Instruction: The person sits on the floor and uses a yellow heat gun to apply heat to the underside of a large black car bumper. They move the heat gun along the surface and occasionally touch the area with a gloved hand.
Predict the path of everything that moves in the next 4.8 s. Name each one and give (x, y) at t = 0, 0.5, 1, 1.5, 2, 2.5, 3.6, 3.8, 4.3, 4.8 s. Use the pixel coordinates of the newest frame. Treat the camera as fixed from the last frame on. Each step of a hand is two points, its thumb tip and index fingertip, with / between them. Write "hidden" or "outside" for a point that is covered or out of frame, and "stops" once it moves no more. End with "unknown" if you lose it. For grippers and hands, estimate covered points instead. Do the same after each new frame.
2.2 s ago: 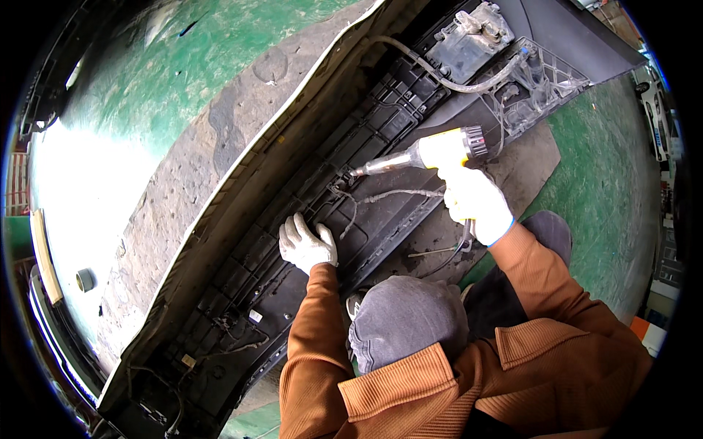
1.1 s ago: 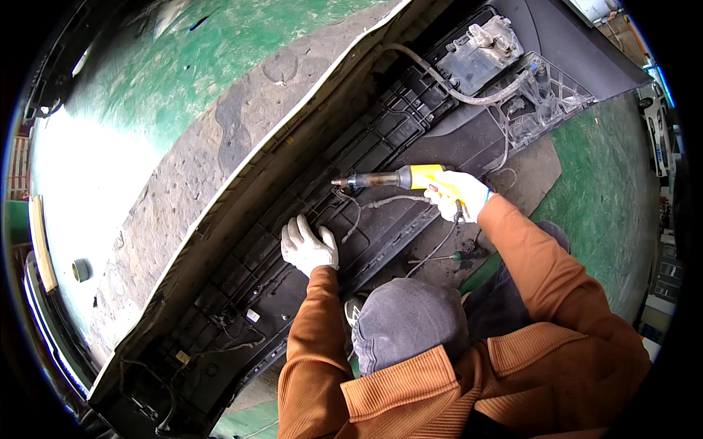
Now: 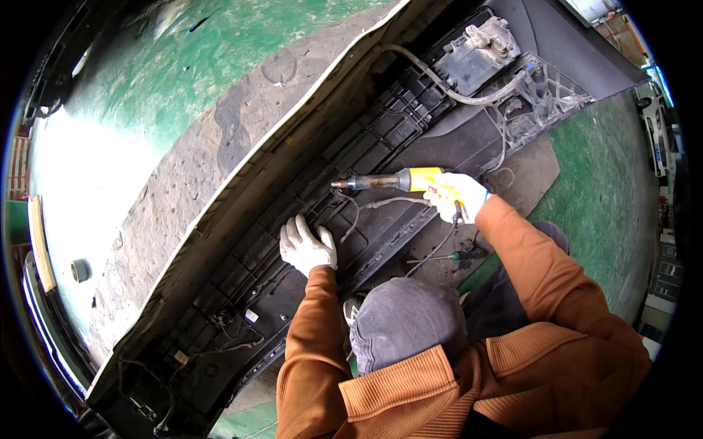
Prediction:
yellow heat gun: (420, 179) (439, 156) (442, 177) (419, 172) (395, 144) (390, 143) stops
right hand: (438, 175)/(432, 190) (451, 170)/(443, 180) (451, 204)/(447, 206) (437, 202)/(433, 201) (421, 166)/(420, 167) (415, 164)/(417, 163) stops

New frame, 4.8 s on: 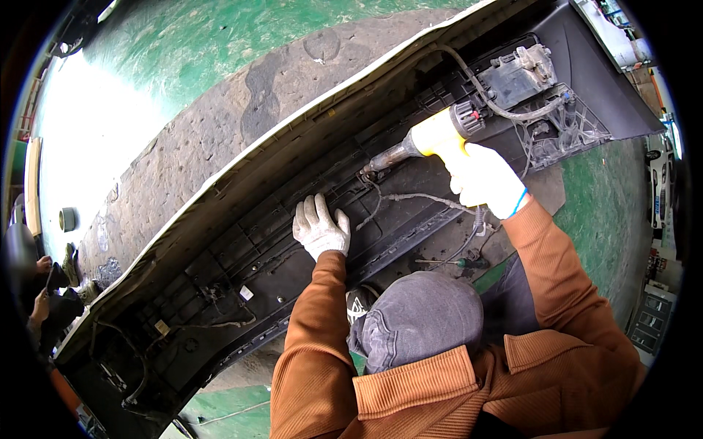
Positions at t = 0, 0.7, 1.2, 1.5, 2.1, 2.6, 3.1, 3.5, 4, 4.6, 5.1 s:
right hand: (452, 158)/(454, 163) (456, 159)/(456, 160) (456, 159)/(457, 160) (455, 159)/(457, 159) (444, 157)/(446, 161) (443, 153)/(445, 158) (443, 151)/(445, 156) (442, 151)/(443, 156) (443, 155)/(444, 157) (443, 151)/(445, 157) (472, 168)/(462, 168)

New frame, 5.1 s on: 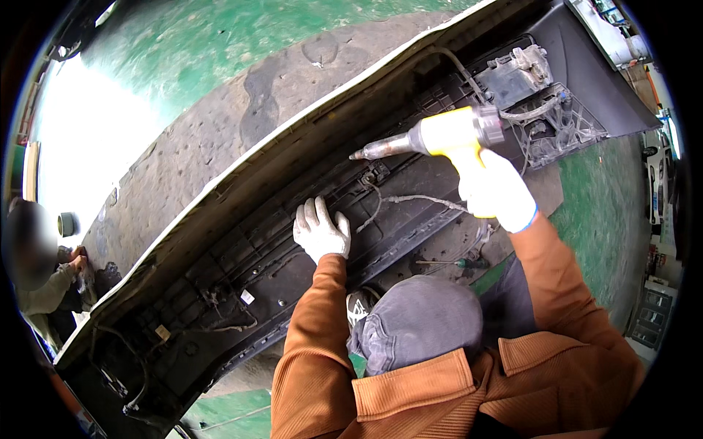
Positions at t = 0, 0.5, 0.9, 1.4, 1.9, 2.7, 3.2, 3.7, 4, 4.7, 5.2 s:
yellow heat gun: (445, 132) (416, 243) stops
right hand: (471, 168)/(461, 168) (439, 278)/(441, 245) (437, 278)/(439, 243) stops

